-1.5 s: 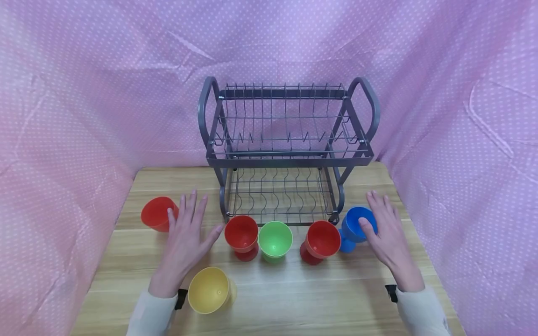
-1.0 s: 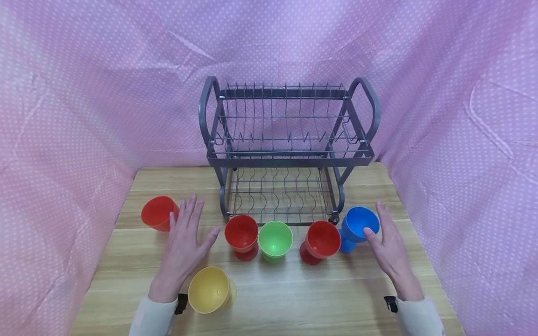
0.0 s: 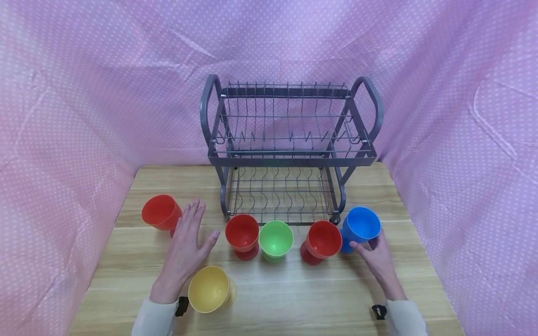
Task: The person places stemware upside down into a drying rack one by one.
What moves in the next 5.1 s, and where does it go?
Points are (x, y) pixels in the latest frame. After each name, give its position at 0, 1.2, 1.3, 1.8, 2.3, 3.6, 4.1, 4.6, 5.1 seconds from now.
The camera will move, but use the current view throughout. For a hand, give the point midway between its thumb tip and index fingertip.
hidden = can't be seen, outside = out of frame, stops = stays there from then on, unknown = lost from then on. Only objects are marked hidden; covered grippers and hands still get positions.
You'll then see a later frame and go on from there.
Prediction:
blue plastic goblet: (360, 227) (380, 220) (382, 218) (376, 215) (347, 211) (293, 212) (292, 211) (293, 210) (294, 206)
left hand: (207, 221) (203, 214) (203, 214) (209, 210) (221, 208) (260, 211) (264, 208) (265, 206) (261, 204)
right hand: (362, 230) (382, 224) (382, 223) (377, 221) (348, 214) (288, 217) (284, 218) (283, 216) (300, 219)

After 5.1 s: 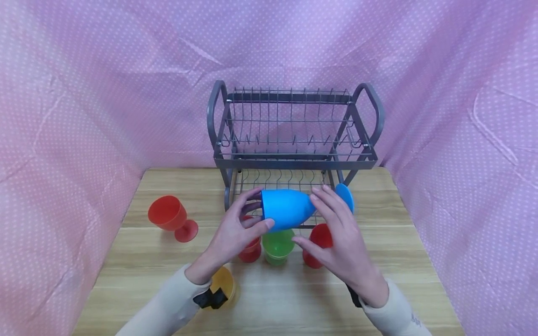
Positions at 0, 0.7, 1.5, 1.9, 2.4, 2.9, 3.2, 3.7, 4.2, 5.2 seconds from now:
blue plastic goblet: (296, 207) (291, 201) (291, 200) (292, 201) (297, 205) (302, 206) (307, 206) (315, 204) (318, 205) (336, 187)
left hand: (264, 205) (256, 201) (255, 202) (258, 204) (267, 214) (268, 213) (262, 206) (246, 192) (226, 176) (225, 176)
right hand: (302, 219) (306, 231) (301, 216) (300, 211) (305, 208) (310, 208) (316, 207) (324, 206) (327, 206) (344, 189)

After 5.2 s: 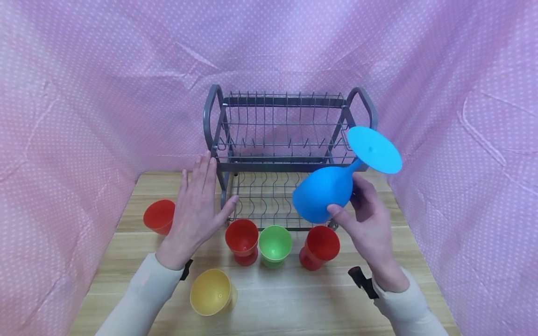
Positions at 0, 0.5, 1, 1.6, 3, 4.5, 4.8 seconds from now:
blue plastic goblet: (331, 189) (342, 174) (348, 155) (351, 129) (344, 102) (332, 112) (332, 112)
right hand: (339, 190) (351, 174) (355, 154) (357, 127) (347, 99) (336, 109) (336, 108)

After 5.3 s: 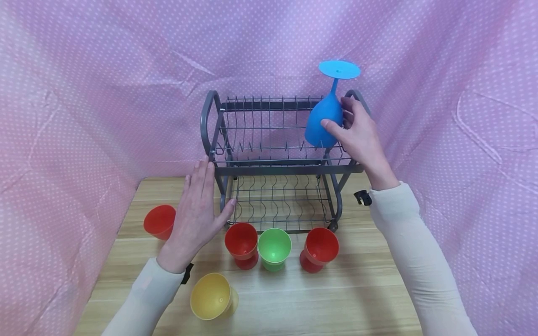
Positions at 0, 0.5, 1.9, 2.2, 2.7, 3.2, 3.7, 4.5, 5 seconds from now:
right hand: (333, 107) (338, 104) (356, 158) (351, 176) (341, 194) (331, 208) (326, 213) (322, 218) (321, 217)

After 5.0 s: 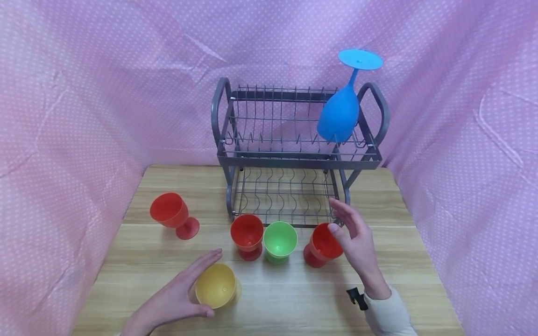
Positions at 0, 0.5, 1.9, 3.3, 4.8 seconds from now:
yellow plastic goblet: (218, 286) (218, 286) (248, 253) (265, 206) (277, 195)
left hand: (216, 287) (219, 290) (237, 244) (237, 200) (243, 191)
right hand: (331, 214) (332, 214) (334, 218) (326, 219) (286, 205)

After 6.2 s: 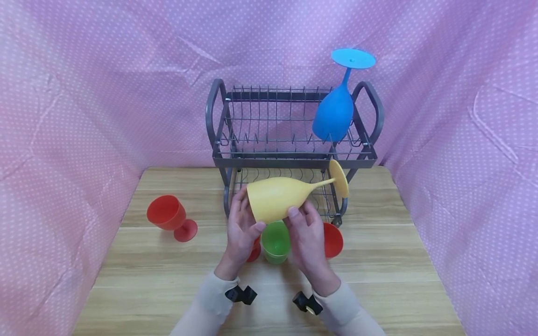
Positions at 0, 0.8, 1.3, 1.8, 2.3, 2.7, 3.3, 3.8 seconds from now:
yellow plastic goblet: (286, 196) (301, 192) (304, 194) (308, 193) (314, 186) (314, 176) (310, 155) (308, 131)
left hand: (254, 201) (246, 197) (230, 185) (226, 174) stops
right hand: (288, 197) (304, 194) (307, 196) (311, 195) (319, 187) (320, 175) (313, 154) (312, 131)

